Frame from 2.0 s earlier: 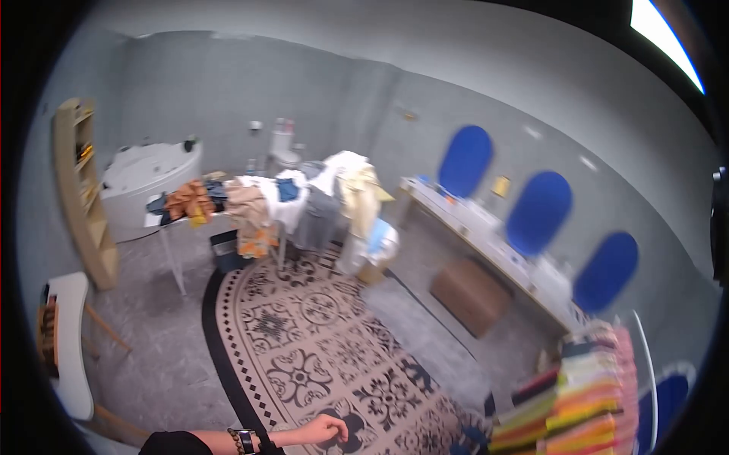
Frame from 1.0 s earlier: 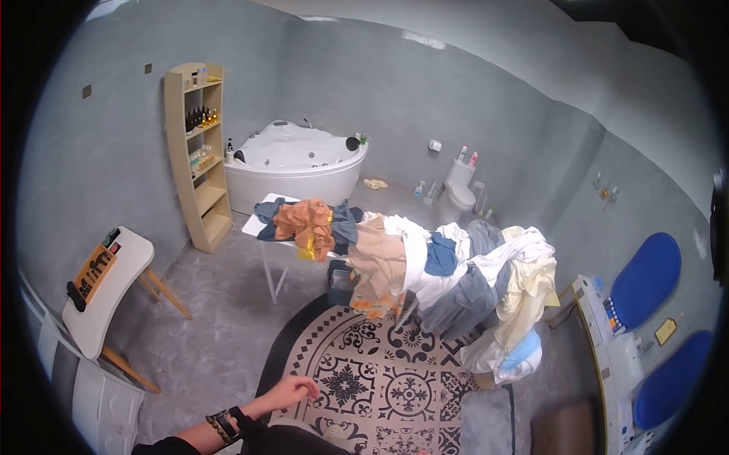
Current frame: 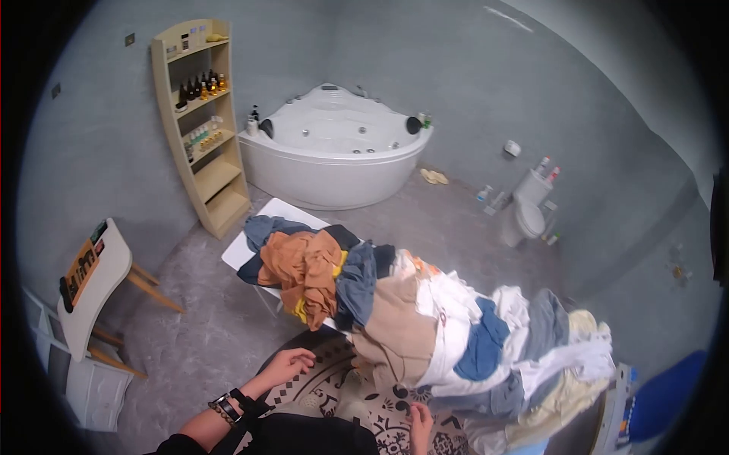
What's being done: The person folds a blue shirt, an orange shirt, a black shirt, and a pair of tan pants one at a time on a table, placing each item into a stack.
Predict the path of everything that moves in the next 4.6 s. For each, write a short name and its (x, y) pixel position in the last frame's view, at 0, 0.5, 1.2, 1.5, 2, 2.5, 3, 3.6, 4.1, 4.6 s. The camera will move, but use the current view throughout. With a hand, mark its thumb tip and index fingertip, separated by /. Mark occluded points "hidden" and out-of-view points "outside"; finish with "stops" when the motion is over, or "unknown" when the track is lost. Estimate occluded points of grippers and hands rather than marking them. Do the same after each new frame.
blue-gray T-shirt: (265, 229) (265, 229) (298, 254) (324, 287) (324, 287) (324, 287) (329, 289) (328, 234) (285, 216) (313, 219)
orange T-shirt: (304, 270) (304, 270) (364, 283) (399, 306) (414, 318) (403, 307) (381, 285) (366, 289) stops
black-navy shirt: (253, 271) (253, 271) (363, 249) (383, 265) (396, 275) (392, 266) (372, 265) stops
yellow garment: (301, 309) (301, 309) (340, 329) hidden hidden hidden hidden hidden hidden hidden
dark blue denim garment: (358, 281) (358, 281) (399, 262) (420, 272) (433, 287) stops
tan garment: (398, 328) (398, 328) (409, 343) (426, 354) (435, 361) (434, 344) stops
left hand: (301, 364)/(312, 358) (287, 261)/(255, 245) (361, 283)/(344, 268) (398, 305)/(379, 294) (410, 318)/(395, 304) (397, 305)/(378, 296) (310, 272)/(312, 262) (296, 162)/(298, 164) (235, 134)/(236, 137) (259, 163)/(265, 146)
right hand: (414, 409)/(412, 406) (437, 337)/(459, 332) (422, 344)/(444, 333) (436, 341)/(454, 335) (444, 350)/(463, 345) (452, 319)/(467, 313) (377, 309)/(390, 293) (318, 234)/(327, 219) (332, 196)/(334, 190) (294, 150)/(296, 151)

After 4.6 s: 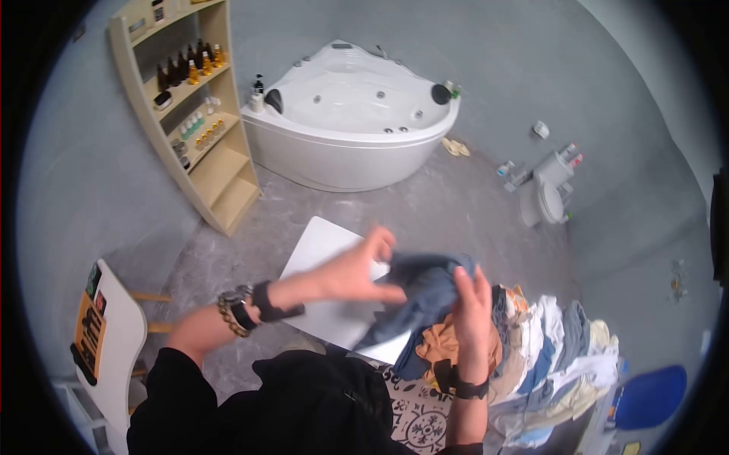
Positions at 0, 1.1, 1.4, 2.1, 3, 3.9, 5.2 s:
blue-gray T-shirt: (419, 293) (351, 320) (366, 333) (378, 386) (365, 318) (358, 296) (356, 296)
left hand: (392, 285)/(386, 242) (370, 308)/(383, 308) (384, 338)/(400, 340) (366, 363)/(379, 361) (328, 251)/(331, 250) (315, 266)/(316, 259) (307, 323)/(308, 297)
right hand: (459, 270)/(453, 264) (376, 341)/(405, 315) (404, 353)/(409, 336) (449, 423)/(449, 415) (451, 337)/(449, 341) (407, 321)/(412, 314) (413, 333)/(407, 337)

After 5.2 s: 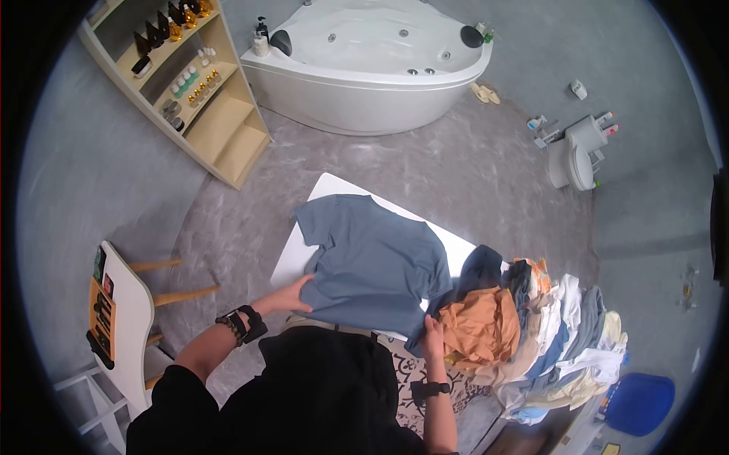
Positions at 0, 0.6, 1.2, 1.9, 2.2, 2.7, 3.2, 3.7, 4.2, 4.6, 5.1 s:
blue-gray T-shirt: (370, 262) (372, 262) (372, 260) (371, 257) (376, 259) (379, 262) (375, 265) (372, 267) (373, 276) (365, 301) (354, 309)
left hand: (313, 305)/(315, 274) (305, 275)/(300, 263) (302, 241)/(289, 228) (315, 225)/(305, 229) (351, 233)/(346, 225) (325, 279)/(318, 260) (313, 288)/(302, 271) (305, 293)/(299, 292) (288, 308)/(302, 297) (268, 339)/(286, 332) (274, 329)/(277, 327)
right hand: (429, 315)/(423, 319) (433, 307)/(432, 307) (445, 282)/(445, 286) (426, 278)/(438, 268) (423, 292)/(435, 279) (418, 316)/(428, 307) (406, 320)/(419, 319) (407, 325)/(412, 324) (426, 355)/(428, 344) (410, 386)/(411, 372) (411, 377)/(406, 375)

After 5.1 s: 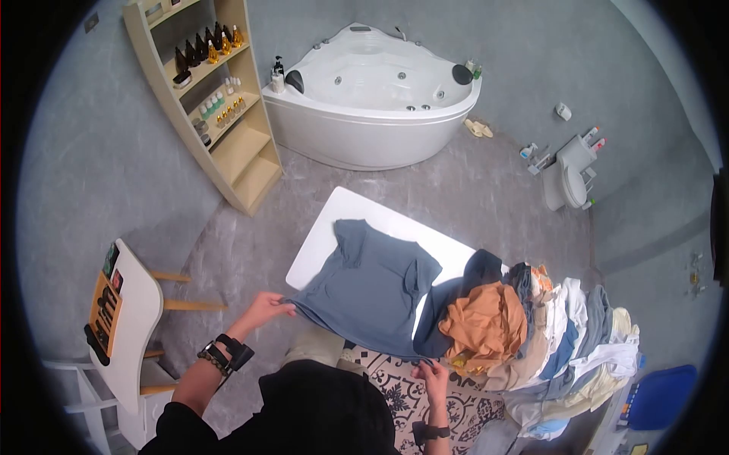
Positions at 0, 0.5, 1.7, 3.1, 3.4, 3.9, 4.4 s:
blue-gray T-shirt: (367, 290) (378, 248) (394, 242) (379, 253) (366, 255) (361, 247) (361, 244)
left hand: (290, 307)/(293, 307) (330, 229)/(323, 217) (343, 227)/(338, 224) (327, 274)/(324, 269) (313, 271)/(310, 261) (311, 251)/(295, 244) (324, 255)/(320, 256)
right hand: (423, 363)/(418, 362) (448, 281)/(455, 277) (444, 263)/(448, 268) (414, 309)/(418, 310) (416, 307)/(426, 304) (420, 281)/(430, 282) (405, 266)/(409, 272)

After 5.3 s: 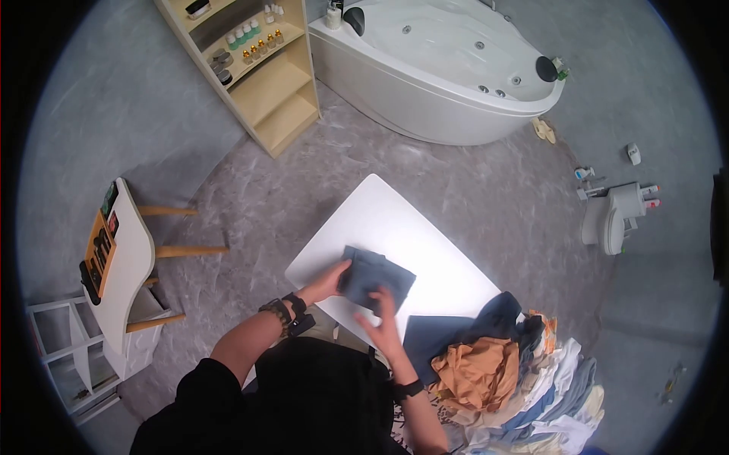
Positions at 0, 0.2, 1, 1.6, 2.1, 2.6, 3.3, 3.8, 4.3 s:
blue-gray T-shirt: (377, 280) (373, 277) (388, 223) (380, 215) (370, 207) stops
orange T-shirt: (477, 373) (477, 373) (477, 373) (482, 371) (495, 388) (521, 399) (530, 349) (499, 337) (428, 306)
left hand: (349, 271)/(356, 266) (354, 273)/(356, 262) (369, 212)/(364, 189) (381, 262)/(393, 243) (452, 397)/(477, 376) (527, 382)/(542, 378) (565, 333)/(609, 316) (606, 269)/(616, 259) (370, 340)/(364, 340)
right hand: (365, 316)/(379, 297) (357, 316)/(370, 295) (402, 355)/(410, 346) (454, 394)/(468, 392) (502, 415)/(505, 410) (566, 447)/(569, 442) (566, 439)/(560, 437) (491, 432)/(490, 432) (440, 396)/(442, 390)

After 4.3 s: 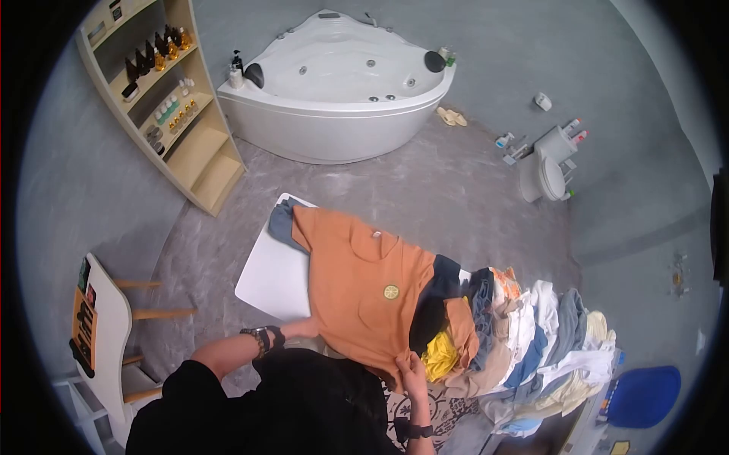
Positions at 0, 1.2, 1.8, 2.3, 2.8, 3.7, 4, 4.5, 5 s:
orange T-shirt: (364, 288) (376, 282) (354, 301) (336, 311) (347, 290) (356, 283) (357, 279) (346, 287) (347, 290)
left hand: (321, 331)/(317, 333) (355, 290)/(364, 289) (285, 326)/(294, 319) (259, 353)/(263, 346) (287, 283)/(279, 272) (306, 248)/(305, 246) (328, 262)/(328, 252) (293, 288)/(285, 265) (291, 291)/(284, 288)
right hand: (398, 359)/(398, 354) (438, 346)/(439, 332) (413, 369)/(412, 365) (391, 391)/(386, 393) (410, 320)/(413, 316) (427, 305)/(428, 305) (386, 300)/(394, 285) (384, 342)/(399, 328) (387, 326)/(394, 325)

